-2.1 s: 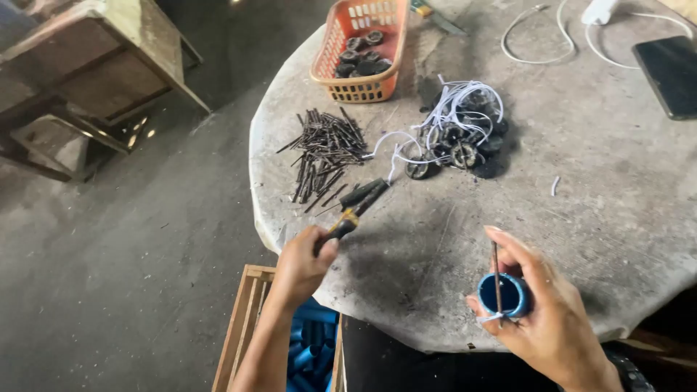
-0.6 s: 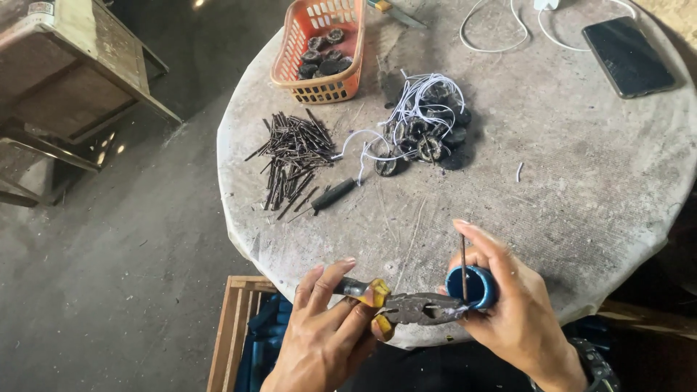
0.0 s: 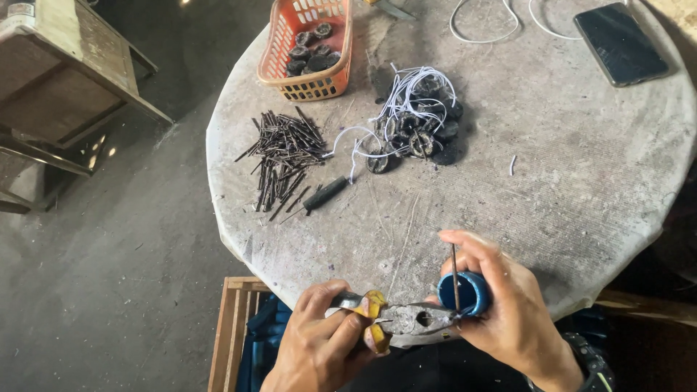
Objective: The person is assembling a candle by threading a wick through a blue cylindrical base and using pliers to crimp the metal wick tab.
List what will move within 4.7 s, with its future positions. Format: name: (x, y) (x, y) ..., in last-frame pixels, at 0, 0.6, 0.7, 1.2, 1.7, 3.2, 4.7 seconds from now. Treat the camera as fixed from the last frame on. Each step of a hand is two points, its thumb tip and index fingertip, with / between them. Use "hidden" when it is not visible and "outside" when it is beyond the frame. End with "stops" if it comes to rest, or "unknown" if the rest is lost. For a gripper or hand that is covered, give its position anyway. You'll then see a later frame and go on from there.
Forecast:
yellow and black pliers: (379, 321) (393, 304) (397, 307) (393, 315) (393, 320) (425, 311) (413, 318)
blue plastic tube: (463, 294) (469, 283) (472, 285) (478, 295) (474, 302) (495, 291) (499, 303)
thin dark metal rod: (455, 280) (465, 267) (469, 270) (478, 276) (474, 283) (494, 287) (497, 305)
left hand: (386, 340)/(364, 317) (405, 330)/(379, 317) (402, 337)/(381, 320) (403, 350)/(387, 300) (404, 352)/(389, 314) (435, 344)/(419, 306) (424, 364)/(397, 331)
right hand: (425, 307)/(446, 235) (430, 295)/(465, 220) (432, 293)/(469, 223) (449, 324)/(485, 235) (433, 316)/(464, 242) (458, 309)/(490, 247) (461, 318)/(479, 264)

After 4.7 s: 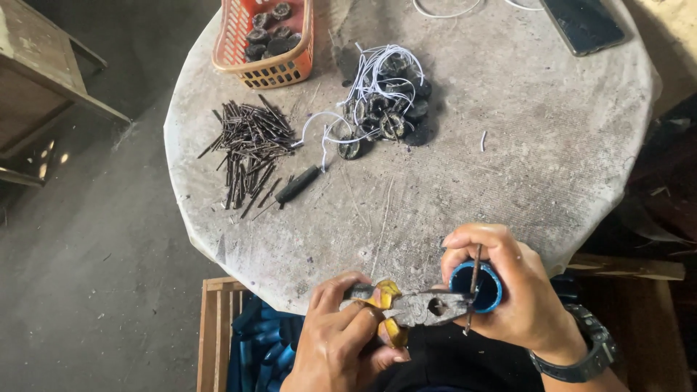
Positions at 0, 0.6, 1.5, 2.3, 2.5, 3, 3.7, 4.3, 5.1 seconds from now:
yellow and black pliers: (390, 310) (395, 307) (312, 263) (339, 226) stops
blue plastic tube: (475, 286) (469, 276) (502, 250) (468, 277) (449, 269) (467, 281) (467, 296) (482, 265) (525, 243)
thin dark metal rod: (473, 289) (465, 278) (497, 253) (472, 287) (444, 268) (461, 279) (459, 304) (494, 281) (524, 258)
left hand: (403, 357)/(376, 324) (411, 344)/(385, 327) (334, 283)/(311, 287) (483, 354)/(441, 315) (473, 319)/(430, 316) (443, 322)/(431, 335) (432, 343)/(430, 359) (490, 299)/(495, 339) (519, 268)/(498, 306)
right hand: (438, 306)/(453, 248) (431, 289)/(453, 241) (459, 269)/(493, 200) (425, 270)/(473, 232) (425, 267)/(465, 242) (434, 268)/(475, 238) (433, 283)/(455, 267) (487, 313)/(486, 241) (568, 261)/(548, 253)

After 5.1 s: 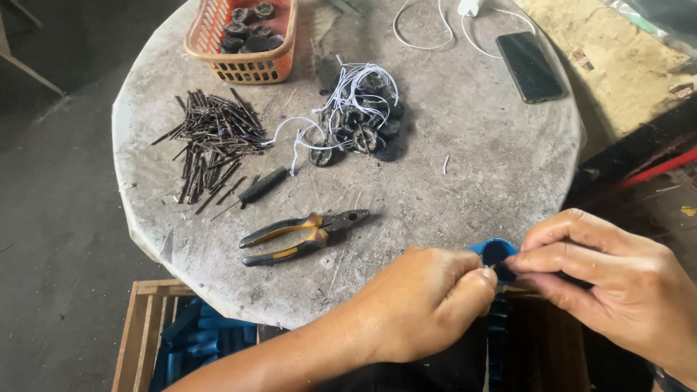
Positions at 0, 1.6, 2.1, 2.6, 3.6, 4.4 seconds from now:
blue plastic tube: (490, 256) (479, 229) (486, 200) (492, 208) (485, 219) (498, 227)
thin dark metal rod: (491, 268) hidden hidden (507, 225) hidden (543, 13)
black round disc with white wick loop: hidden (433, 241) (439, 232) (445, 223) (441, 254) (466, 249)
right hand: (526, 274)/(509, 266) (445, 251)/(457, 227) (434, 218)/(445, 195) (450, 213)/(462, 189) (507, 208)/(511, 174) (497, 238)/(524, 188)

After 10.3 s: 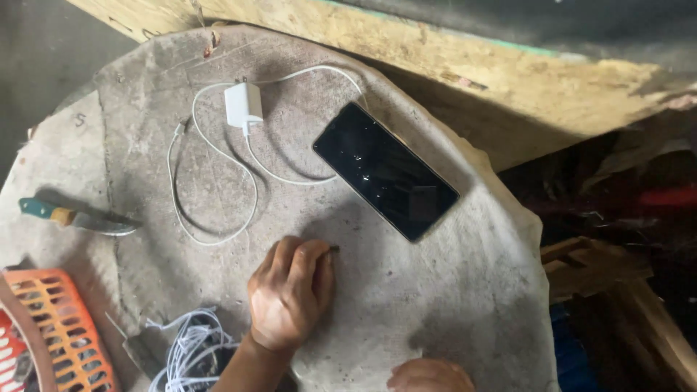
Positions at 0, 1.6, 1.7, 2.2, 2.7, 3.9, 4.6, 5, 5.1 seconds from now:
thin dark metal rod: (328, 249) (333, 257) (338, 261) (331, 268) (323, 276) hidden (343, 297) outside hidden
left hand: (325, 252)/(324, 249) (335, 258)/(326, 251) (338, 260)/(332, 257) (413, 252)/(402, 250) (426, 237)/(412, 242) (433, 220)/(408, 231) (314, 295)/(317, 299) outside outside
right hand: outside/(393, 390) outside outside outside outside outside outside/(403, 386) outside outside

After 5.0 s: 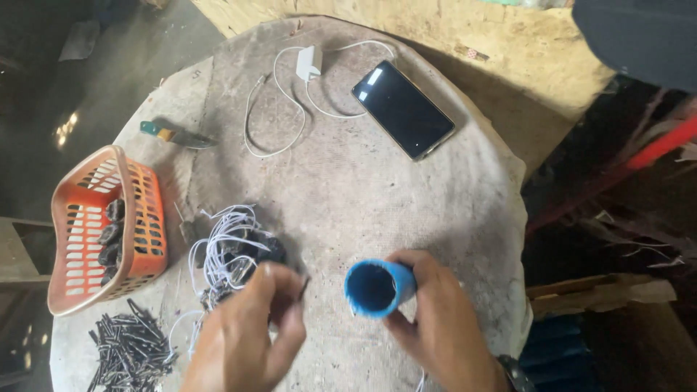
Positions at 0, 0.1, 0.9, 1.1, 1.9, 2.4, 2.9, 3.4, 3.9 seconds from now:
blue plastic tube: (381, 286) (382, 279) (386, 298) (384, 319) outside outside outside outside outside
left hand: (296, 310)/(297, 301) (304, 359)/(312, 347) outside outside outside outside outside outside outside
right hand: (385, 312)/(389, 264) (382, 309)/(390, 268) (349, 335)/(363, 305) (351, 353)/(361, 319) outside outside outside outside outside

